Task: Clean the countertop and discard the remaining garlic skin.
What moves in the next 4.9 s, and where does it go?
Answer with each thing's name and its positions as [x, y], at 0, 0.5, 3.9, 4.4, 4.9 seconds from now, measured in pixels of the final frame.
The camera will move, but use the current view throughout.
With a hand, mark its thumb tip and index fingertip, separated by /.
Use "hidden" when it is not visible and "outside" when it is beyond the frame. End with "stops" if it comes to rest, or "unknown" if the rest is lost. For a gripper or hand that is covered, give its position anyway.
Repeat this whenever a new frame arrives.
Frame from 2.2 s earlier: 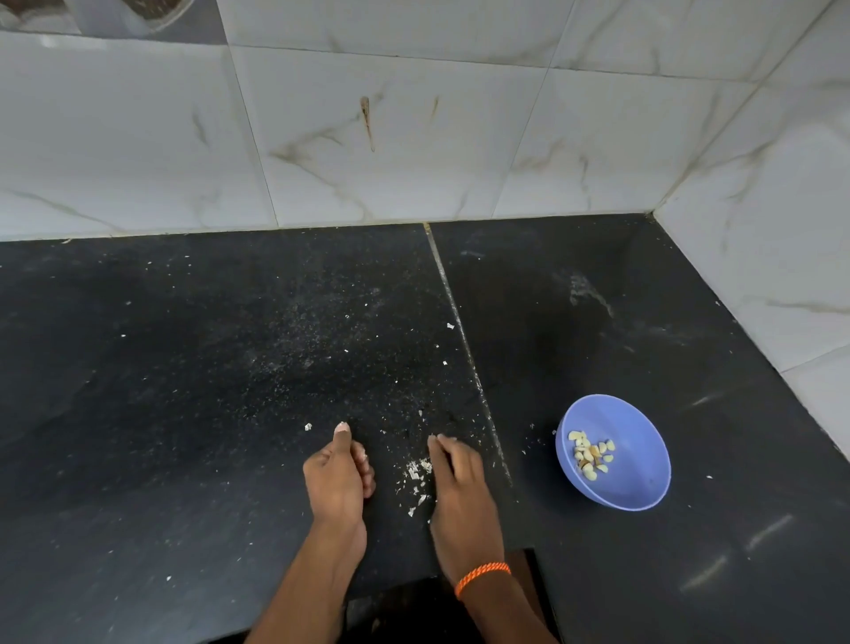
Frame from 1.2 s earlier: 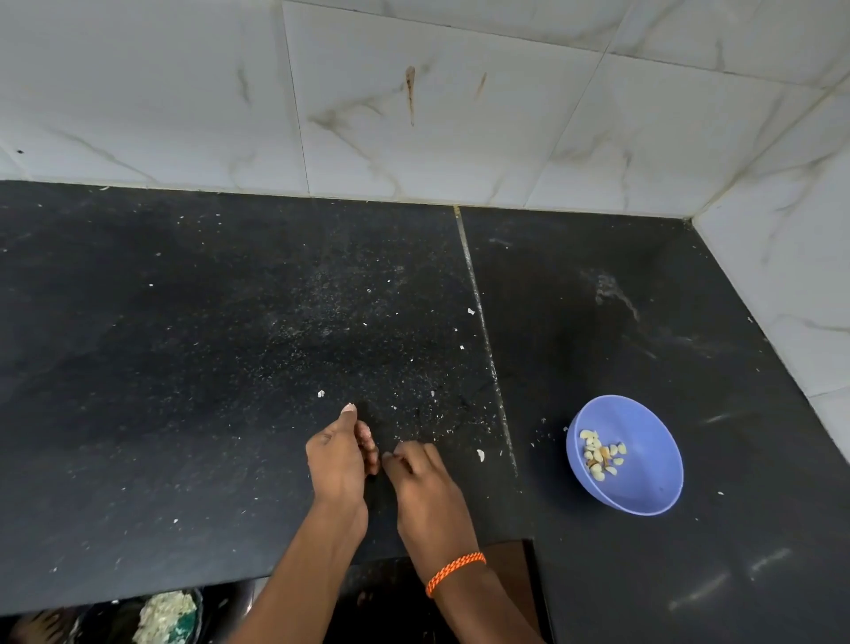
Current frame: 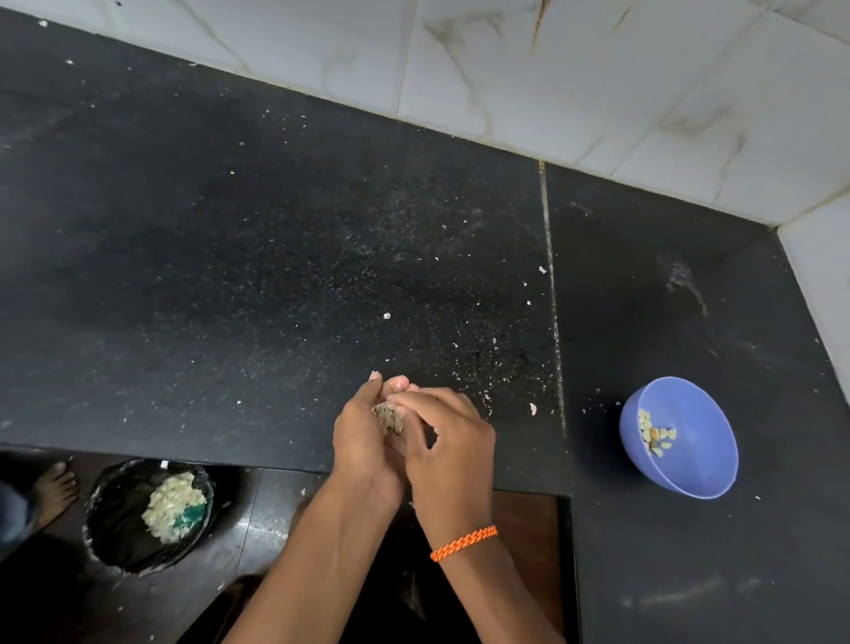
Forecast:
handful of garlic skins: [388, 418] [300, 459] hidden hidden hidden
left hand: [386, 375]/[407, 389] [294, 412]/[300, 444] unknown
right hand: [409, 409]/[391, 394] [322, 460]/[308, 451] unknown

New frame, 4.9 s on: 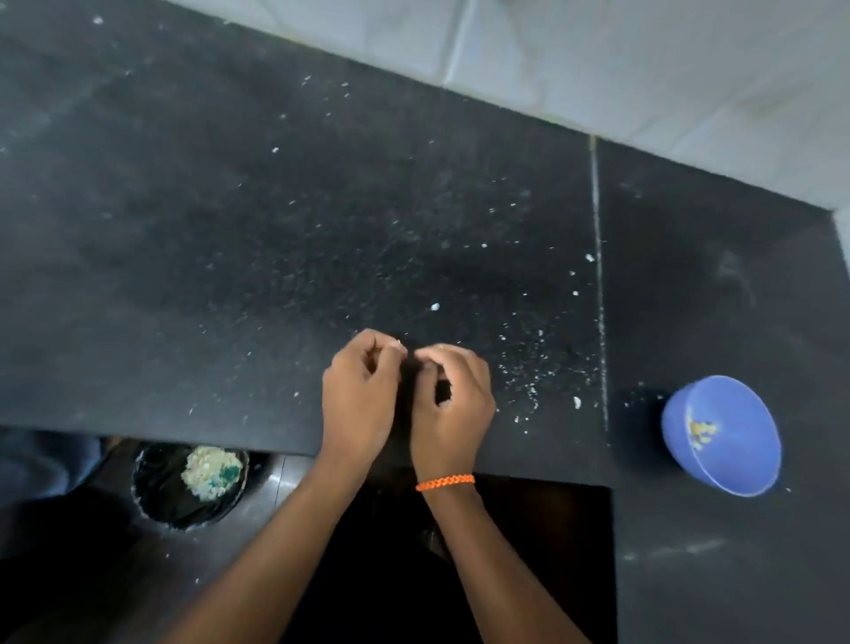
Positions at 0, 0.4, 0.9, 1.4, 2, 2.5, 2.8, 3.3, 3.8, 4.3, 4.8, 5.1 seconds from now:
small garlic skin flakes: [531, 374] [531, 374] [531, 374] [531, 374] [531, 374] [494, 376] [541, 373] [505, 382] [518, 388] [517, 387] [513, 396] [511, 402]
left hand: [390, 346]/[401, 361] [486, 327]/[468, 293] [504, 310]/[510, 292] [552, 357]/[563, 329] [544, 310]/[539, 273] [474, 335]/[486, 312] [525, 380]/[517, 334] [474, 362]/[466, 322] [501, 379]/[520, 342] [476, 383]/[470, 339] [485, 378]/[527, 334] [473, 370]/[506, 341]
right hand: [437, 368]/[428, 351] [582, 406]/[617, 397] [604, 350]/[607, 311] [578, 336]/[577, 294] [599, 293]/[596, 256] [549, 384]/[526, 352] [589, 304]/[588, 263] [539, 401]/[535, 351] [514, 403]/[527, 372] [537, 405]/[534, 358] [506, 426]/[513, 396] [526, 434]/[530, 412]

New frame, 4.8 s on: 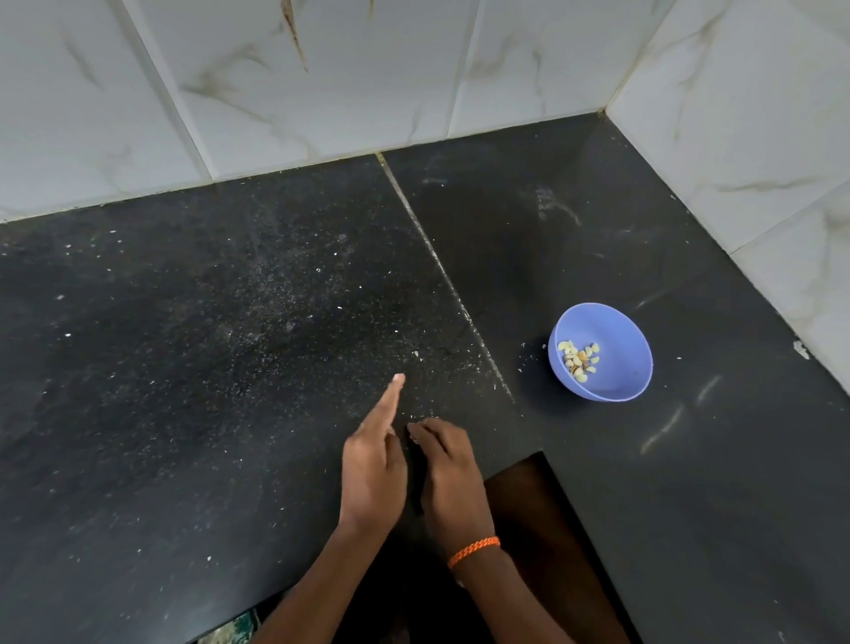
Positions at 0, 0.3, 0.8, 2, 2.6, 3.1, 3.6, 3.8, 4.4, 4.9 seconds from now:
small garlic skin flakes: [415, 429] [416, 435] [408, 439] [455, 419] [392, 470] outside outside outside hidden hidden
left hand: [377, 434]/[390, 375] [362, 434]/[376, 391] [370, 439]/[390, 426] [426, 452]/[415, 413] [350, 494]/[357, 475] outside outside outside outside/[206, 638] outside
right hand: [421, 460]/[416, 428] [443, 455]/[436, 434] [418, 451]/[400, 424] [458, 426]/[474, 417] [395, 475]/[406, 461] outside outside outside [217, 632]/[206, 642] [213, 624]/[201, 639]

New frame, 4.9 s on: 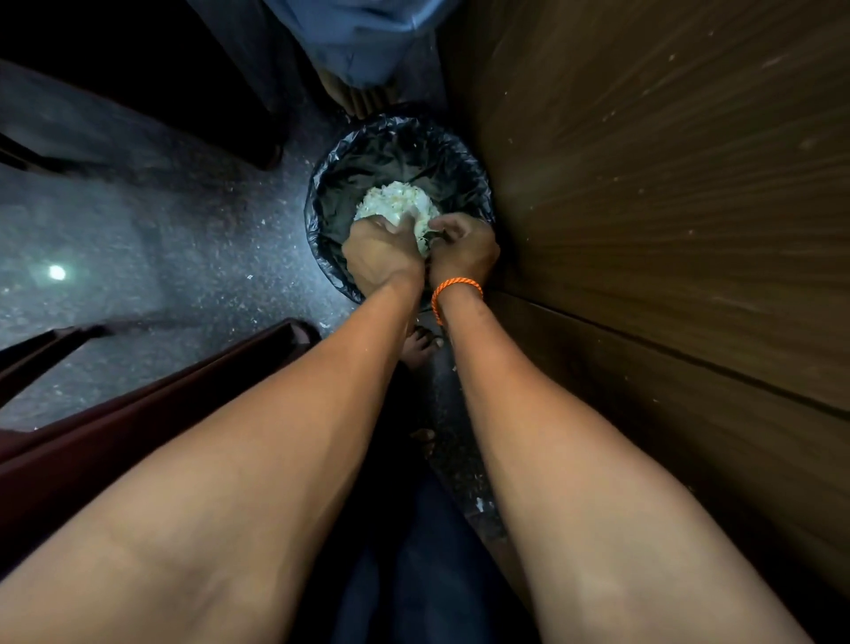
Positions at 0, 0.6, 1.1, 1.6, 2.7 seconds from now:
left hand: [402, 212]/[401, 239] [428, 233]/[465, 244] unknown
right hand: [445, 248]/[433, 234] [480, 255]/[467, 225] unknown

